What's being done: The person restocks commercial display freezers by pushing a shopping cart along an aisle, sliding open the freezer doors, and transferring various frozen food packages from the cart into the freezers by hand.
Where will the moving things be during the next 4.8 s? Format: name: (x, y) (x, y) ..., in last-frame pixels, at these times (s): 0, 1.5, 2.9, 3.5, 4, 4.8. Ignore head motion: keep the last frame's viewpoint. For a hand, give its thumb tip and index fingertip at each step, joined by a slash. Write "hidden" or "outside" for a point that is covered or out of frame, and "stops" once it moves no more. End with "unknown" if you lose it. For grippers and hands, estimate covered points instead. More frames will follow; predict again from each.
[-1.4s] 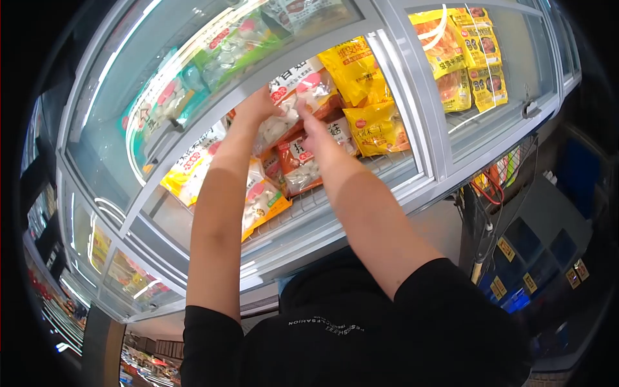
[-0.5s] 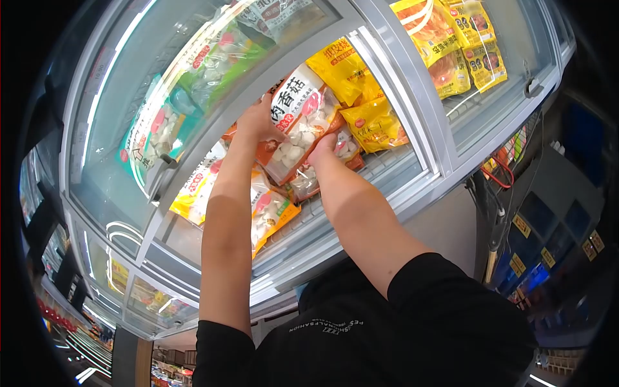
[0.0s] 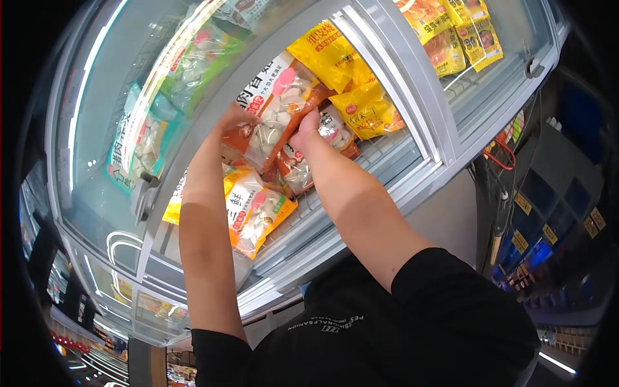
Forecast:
left hand: (257, 124)/(238, 79) (262, 119)/(241, 88) (246, 102)/(237, 79) (293, 160)/(276, 162) (303, 172)/(300, 165) (297, 166)/(281, 168)
right hand: (311, 98)/(289, 95) (305, 85)/(278, 84) (298, 103)/(290, 106) (327, 130)/(312, 115) (322, 132)/(315, 131) (305, 123)/(304, 118)

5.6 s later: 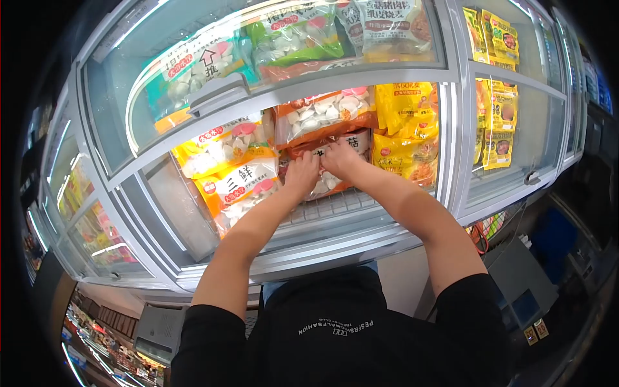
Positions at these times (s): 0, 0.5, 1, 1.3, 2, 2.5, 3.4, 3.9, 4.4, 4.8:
left hand: (312, 176)/(314, 158) (296, 158)/(305, 130) (287, 126)/(300, 103) (256, 154)/(242, 122) (206, 175)/(192, 135) (235, 191)/(229, 160) (264, 208)/(286, 195) (265, 211)/(285, 193) (283, 218)/(279, 199) (386, 299)/(382, 294)
right hand: (329, 163)/(328, 158) (354, 133)/(333, 109) (347, 174)/(343, 159) (366, 231)/(373, 219) (408, 289)/(414, 286) (409, 303)/(416, 300) (403, 316)/(407, 315) (407, 313)/(411, 313) (419, 318)/(422, 317) (444, 336)/(444, 338)

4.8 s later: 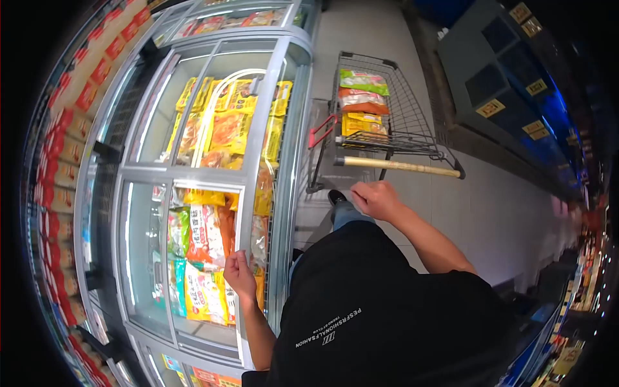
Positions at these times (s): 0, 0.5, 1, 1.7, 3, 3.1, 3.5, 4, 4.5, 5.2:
green pork and scallion dumpling bag: (364, 82) (364, 82) (363, 82) (361, 83) (334, 156) (318, 189) (270, 263) (235, 267) (212, 264) (169, 237)
left hand: (239, 252)/(243, 252) (343, 118)/(339, 116) (364, 84)/(352, 83) (345, 84)/(344, 86) (279, 185)/(295, 157) (263, 236)/(276, 201) (252, 325)/(246, 293) (229, 330)/(218, 299) (206, 291)/(202, 283) (171, 252)/(169, 253)
right hand: (354, 193)/(357, 193) (407, 93)/(410, 94) (387, 87)/(391, 90) (384, 83)/(384, 85) (416, 134)/(408, 133) (390, 144)/(378, 150) (267, 193)/(252, 233) (205, 199)/(202, 234) (191, 238)/(195, 244) (159, 223)/(161, 220)

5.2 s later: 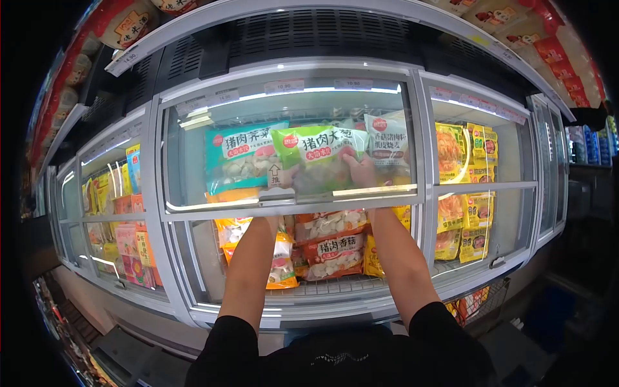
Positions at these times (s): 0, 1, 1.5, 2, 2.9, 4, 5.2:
orange pork and mushroom dumpling bag: (469, 307) (469, 307) (469, 307) (469, 307) (469, 307) (480, 320) outside
left hand: (298, 164)/(293, 155) (319, 248)/(321, 240) (363, 349)/(368, 341) (404, 373)/(410, 369) (477, 339)/(478, 333) (480, 309)/(483, 306) outside
right hand: (345, 155)/(347, 152) (338, 243)/(341, 227) (413, 359)/(417, 358) (445, 385)/(446, 386) (465, 344)/(463, 346) (478, 328)/(479, 324) outside/(453, 385)

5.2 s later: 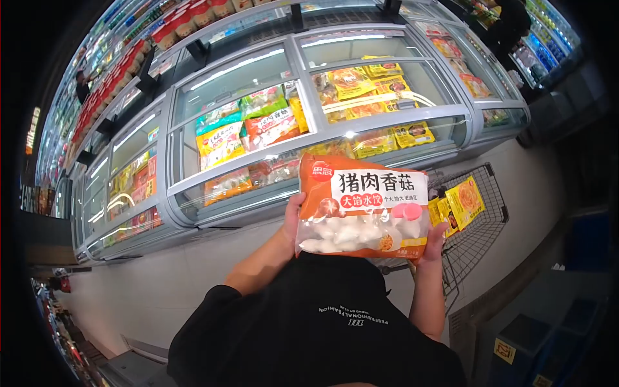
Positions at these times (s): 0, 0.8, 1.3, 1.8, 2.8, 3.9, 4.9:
orange pork and mushroom dumpling bag: (362, 209) (234, 197) (214, 182) (246, 130) (281, 166) stops
left hand: (299, 191)/(335, 189) (185, 210)/(204, 202) (179, 210)/(187, 205) (217, 124)/(225, 127) (258, 167)/(252, 169) (213, 97)/(210, 87) (224, 122)/(221, 109)
right hand: (448, 225)/(408, 201) (252, 186)/(243, 179) (221, 167)/(212, 161) (259, 105)/(257, 114) (284, 151)/(293, 156) (241, 105)/(239, 95) (230, 119)/(228, 107)

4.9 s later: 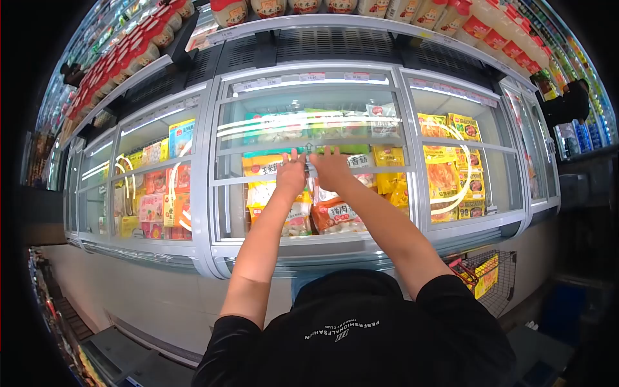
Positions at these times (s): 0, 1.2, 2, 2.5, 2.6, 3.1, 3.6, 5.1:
sliding glass freezer door: (308, 131) (306, 207) (296, 205) (309, 212) (315, 209) (333, 218) (340, 219) (448, 319)
wire shopping cart: (481, 281) (481, 281) (481, 281) (481, 281) (481, 281) (481, 281) (481, 281) (462, 301)
left hand: (305, 176)/(302, 153) (306, 247)/(306, 224) (304, 256)/(303, 228) (301, 254)/(303, 230) (302, 256)/(304, 231) (302, 258)/(308, 229) (309, 256)/(308, 224) (449, 335)/(450, 333)
right hand: (319, 179)/(317, 159) (323, 256)/(321, 220) (326, 254)/(320, 229) (326, 258)/(322, 231) (327, 252)/(323, 230) (327, 248)/(325, 230) (367, 300)/(376, 285) (443, 384)/(443, 383)

